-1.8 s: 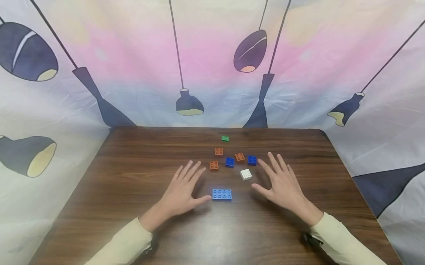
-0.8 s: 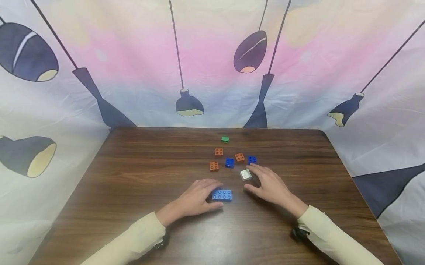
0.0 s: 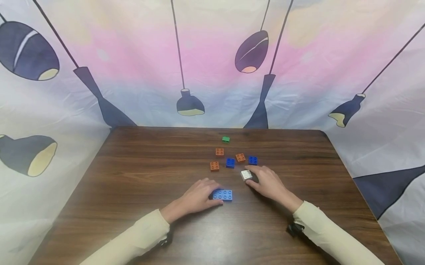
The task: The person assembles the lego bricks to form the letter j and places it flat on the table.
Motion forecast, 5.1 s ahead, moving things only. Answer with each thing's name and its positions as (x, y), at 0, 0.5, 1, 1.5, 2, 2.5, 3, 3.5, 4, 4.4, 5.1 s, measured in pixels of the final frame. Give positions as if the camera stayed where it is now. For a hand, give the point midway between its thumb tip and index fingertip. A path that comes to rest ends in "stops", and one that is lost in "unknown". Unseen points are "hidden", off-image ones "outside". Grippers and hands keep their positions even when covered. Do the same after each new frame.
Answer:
long light blue lego brick: (222, 195) (224, 192) (224, 186) (226, 183) stops
white square lego brick: (246, 175) (246, 175) (247, 175) (248, 174) (241, 174) (237, 178) stops
left hand: (218, 196) (219, 194) (220, 187) stops
right hand: (240, 175) (240, 175) (242, 175) (242, 174) (235, 176) (231, 179) (229, 182) (229, 182) (229, 183) stops

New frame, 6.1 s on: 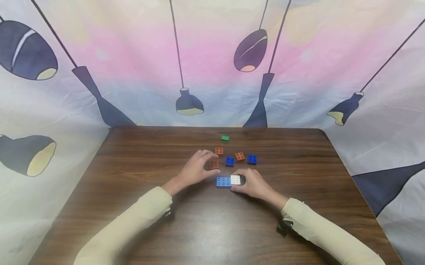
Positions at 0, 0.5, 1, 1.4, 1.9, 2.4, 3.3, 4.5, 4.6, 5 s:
orange square lego brick: (214, 165) (214, 165) (214, 165) (214, 164) (214, 167) (214, 172) (216, 179) stops
left hand: (214, 165) (212, 165) (212, 165) (211, 166) (212, 168) (212, 173) (215, 181) stops

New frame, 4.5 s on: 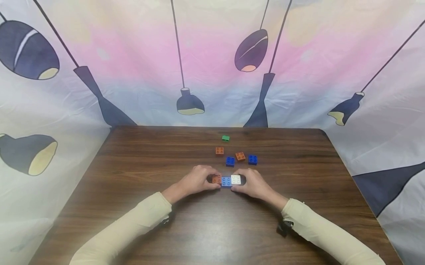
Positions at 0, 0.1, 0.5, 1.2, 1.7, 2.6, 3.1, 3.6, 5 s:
left hand: (215, 182) (215, 182) (216, 182) (217, 183) (226, 183) stops
right hand: (227, 184) (227, 184) (227, 184) (227, 184) (231, 182) (248, 158) (246, 159) (248, 159) (243, 161)

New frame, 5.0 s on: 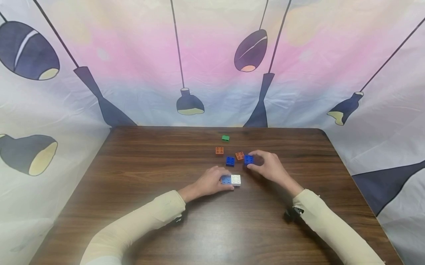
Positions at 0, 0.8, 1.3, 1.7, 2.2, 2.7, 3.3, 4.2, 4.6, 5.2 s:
dark blue square lego brick: (249, 160) (241, 169) (237, 174) stops
right hand: (243, 160) (235, 169) (232, 176) (231, 178) (231, 178) (231, 178) (231, 179) (233, 175) (239, 165) (238, 158)

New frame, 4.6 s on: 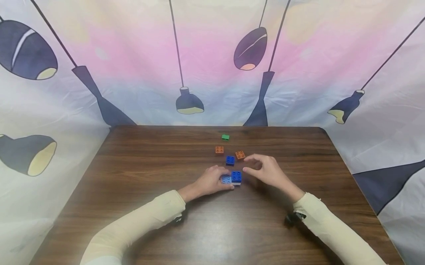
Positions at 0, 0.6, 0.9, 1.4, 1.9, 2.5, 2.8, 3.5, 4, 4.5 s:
orange square lego brick: (240, 155) (240, 155) (240, 155) (240, 155) (240, 155) (243, 154) (244, 153) (242, 155) (238, 163) (237, 170)
right hand: (239, 165) (238, 157) (236, 155) (234, 154) (233, 155) (235, 155) (236, 154) (234, 157) (230, 165) (230, 172)

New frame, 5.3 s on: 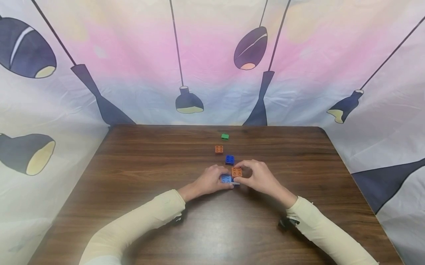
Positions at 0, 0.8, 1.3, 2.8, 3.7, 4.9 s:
right hand: (229, 174) (229, 176) (229, 176) (234, 161) (228, 157) (226, 160)

